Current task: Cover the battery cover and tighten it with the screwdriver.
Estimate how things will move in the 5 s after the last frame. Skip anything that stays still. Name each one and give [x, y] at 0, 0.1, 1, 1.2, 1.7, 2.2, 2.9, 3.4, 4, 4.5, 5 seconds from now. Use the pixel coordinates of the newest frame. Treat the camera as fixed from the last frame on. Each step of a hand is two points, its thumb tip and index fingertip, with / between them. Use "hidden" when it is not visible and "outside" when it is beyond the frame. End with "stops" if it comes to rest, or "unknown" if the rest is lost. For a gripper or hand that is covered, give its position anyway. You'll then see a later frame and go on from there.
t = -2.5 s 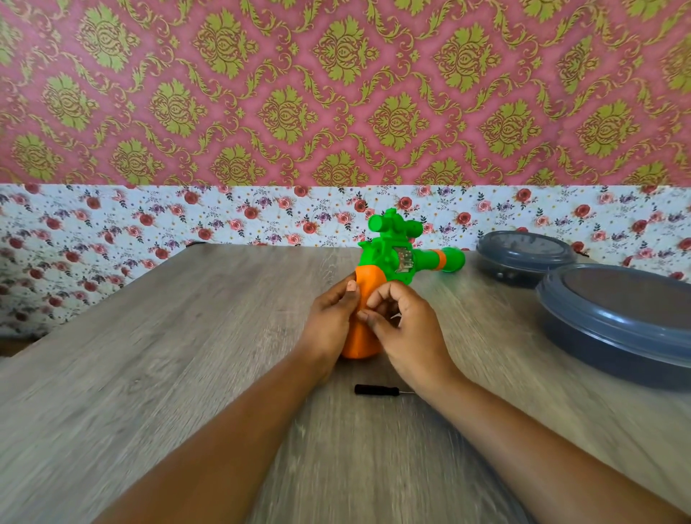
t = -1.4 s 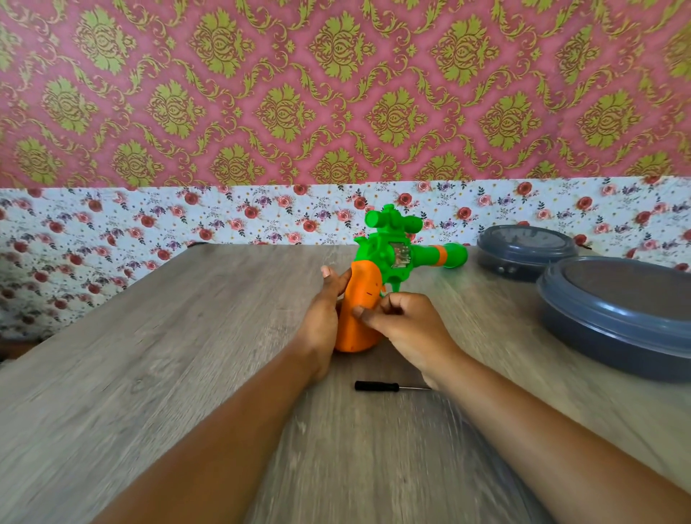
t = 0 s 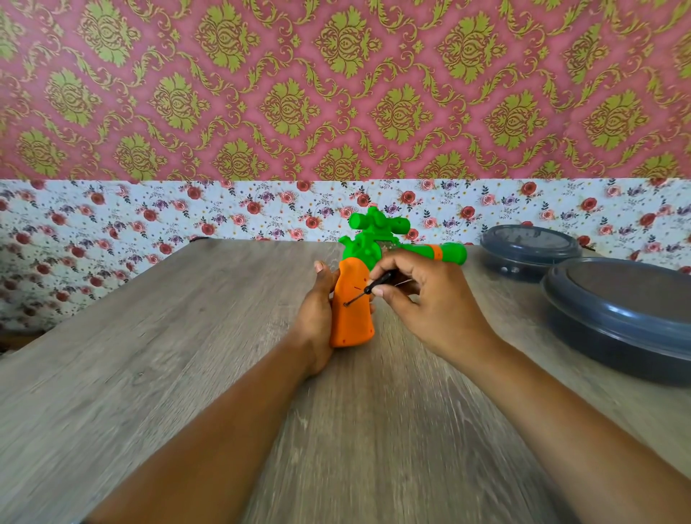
small black screwdriver: [374, 285] [372, 285] [377, 287] [368, 290] [367, 289] [366, 296] [364, 298] [366, 296] [361, 299] [359, 302] [356, 296]
left hand: [321, 261]/[364, 272] [321, 261]/[364, 273] [324, 260]/[366, 276] [325, 261]/[367, 277] [329, 263]/[367, 279] [327, 262]/[368, 281] [326, 260]/[367, 281] [326, 257]/[366, 277] [323, 259]/[367, 278] [315, 255]/[363, 277] [320, 249]/[350, 266]
right hand: [374, 285]/[369, 278] [373, 286]/[366, 280] [362, 286]/[376, 294] [363, 278]/[373, 280] [365, 283]/[368, 278] [362, 301]/[363, 288] [361, 301]/[364, 293] [352, 295]/[363, 274] [360, 299]/[357, 283] [353, 299]/[357, 272] [346, 286]/[356, 272]

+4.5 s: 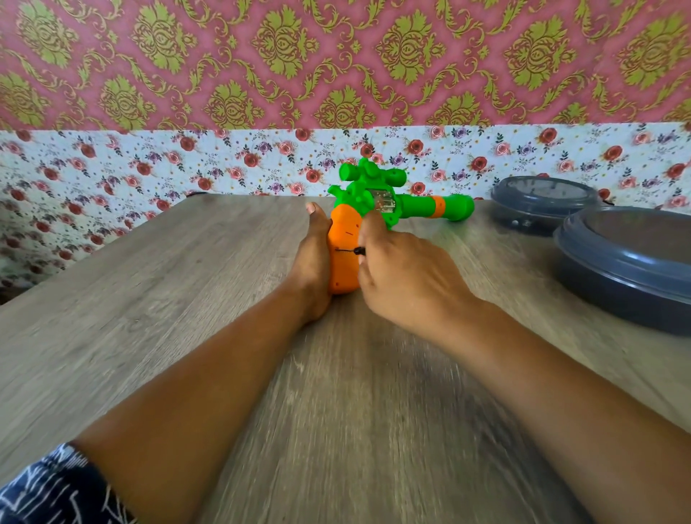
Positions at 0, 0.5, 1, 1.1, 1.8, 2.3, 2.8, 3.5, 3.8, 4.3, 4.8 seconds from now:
green and orange toy gun: [369, 201] [369, 195] [376, 202] [376, 193] [385, 198] [380, 198] [386, 201] [381, 200] [384, 200] [382, 198] [374, 197]
small black screwdriver: [360, 251] [357, 245] [356, 251] [366, 241] [362, 244] [366, 247] [368, 259] [385, 266] [383, 260] [390, 269] [365, 261]
left hand: [313, 203]/[365, 227] [318, 195]/[351, 218] [324, 194]/[349, 213] [323, 195]/[354, 212] [346, 230]/[365, 238] [345, 222]/[363, 223] [347, 221]/[363, 221] [342, 215]/[345, 202] [347, 218]/[353, 205] [353, 219]/[348, 199] [341, 224]/[349, 210]
right hand: [353, 246]/[358, 218] [345, 233]/[356, 218] [343, 224]/[370, 224] [352, 227]/[363, 199] [371, 252]/[366, 232] [358, 237]/[363, 221] [367, 265]/[374, 252] [373, 261]/[377, 268] [385, 263]/[392, 262] [392, 255]/[384, 280] [389, 263]/[377, 267]

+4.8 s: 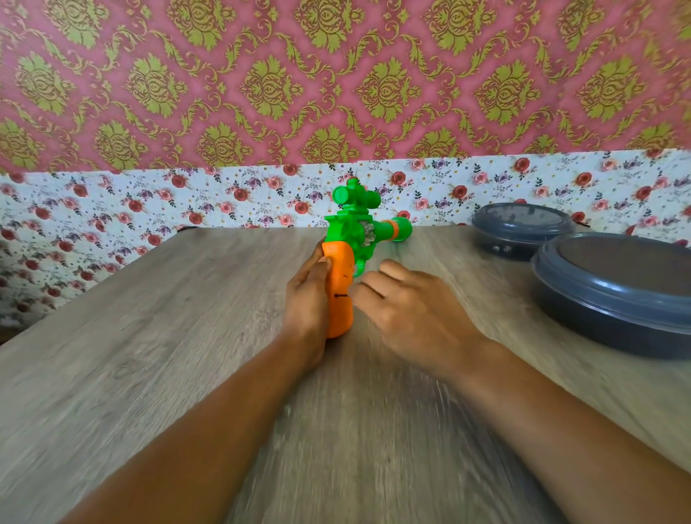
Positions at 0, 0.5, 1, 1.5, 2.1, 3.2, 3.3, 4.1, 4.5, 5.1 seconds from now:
green and orange toy gun: [355, 232] [362, 234] [365, 234] [371, 236] [376, 241] [381, 234] [383, 233] [374, 231] [375, 233] [381, 234]
small black screwdriver: [348, 296] [353, 299] [373, 300] [361, 301] [346, 302] [358, 295] [360, 297] [369, 295] stops
left hand: [325, 259]/[332, 245] [331, 261]/[332, 241] [337, 258]/[334, 239] [347, 260]/[351, 238] [349, 260]/[354, 238] [362, 253]/[362, 232] [361, 253]/[359, 237] [360, 252]/[361, 237] [363, 257]/[366, 237] [360, 258]/[361, 234]
right hand: [371, 297]/[360, 301] [371, 317]/[361, 311] [362, 298]/[353, 306] [367, 313]/[368, 314] [347, 301]/[354, 305] [359, 303]/[371, 304] [361, 301]/[367, 305] [373, 303]/[372, 307] [369, 299]/[371, 304] [363, 294]/[374, 304]

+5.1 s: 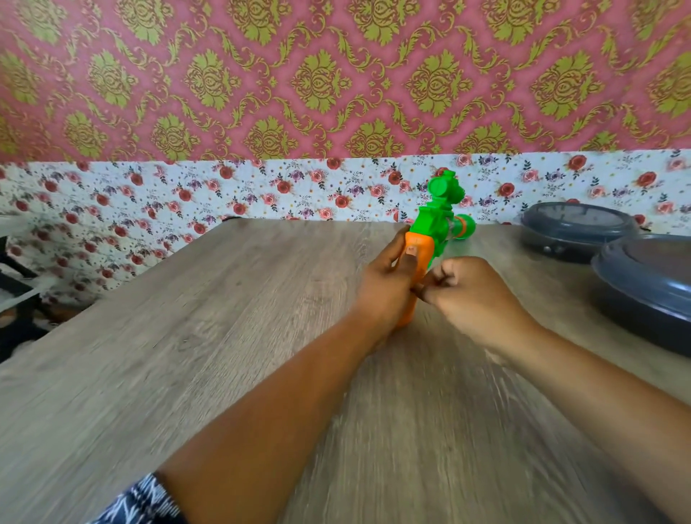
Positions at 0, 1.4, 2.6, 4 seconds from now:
green and orange toy gun: [434, 227] [430, 229] [381, 257] [379, 260]
small black screwdriver: [420, 286] hidden [416, 317] [461, 309]
left hand: [412, 250]/[412, 227] [408, 248]/[405, 220] [371, 274]/[353, 289] [421, 304]/[409, 265]
right hand: [414, 286]/[427, 296] [414, 291]/[413, 297] [396, 319]/[399, 319] [460, 307]/[453, 308]

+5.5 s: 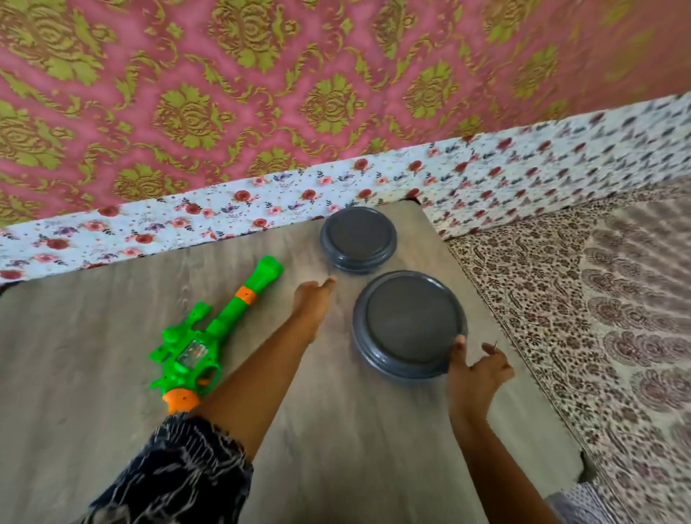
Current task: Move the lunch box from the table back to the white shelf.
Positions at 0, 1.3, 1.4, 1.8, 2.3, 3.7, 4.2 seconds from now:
small black screwdriver: [494, 348] [371, 384] [337, 390] [252, 378] [115, 411] outside outside
small round grey lunch box: [358, 238] [157, 311] [116, 331] [1, 392] outside outside outside
large round grey lunch box: [410, 323] [297, 356] [255, 367] [151, 385] outside outside outside
left hand: [337, 279]/[334, 295] [121, 351]/[122, 359] [72, 373]/[78, 382] outside outside outside outside
right hand: [456, 339]/[479, 346] [343, 377]/[346, 389] [308, 381]/[312, 395] [221, 378]/[235, 401] [86, 414]/[100, 434] outside outside

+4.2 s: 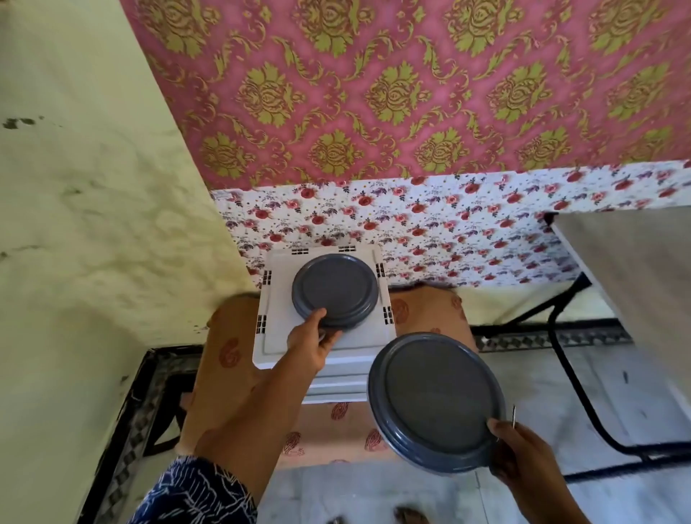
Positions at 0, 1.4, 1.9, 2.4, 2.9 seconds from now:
small black screwdriver: [513, 420] [384, 370] [385, 382] [296, 342] [273, 345]
large round grey lunch box: [436, 402] [331, 374] [308, 370] stops
left hand: [330, 309]/[328, 316] [302, 370]/[295, 370] [294, 386]/[290, 375] [285, 367]/[254, 354] [284, 368]/[257, 352]
right hand: [485, 425]/[504, 441] [387, 383]/[374, 375] [382, 387]/[372, 385] [290, 349]/[286, 347] [272, 322]/[275, 320]

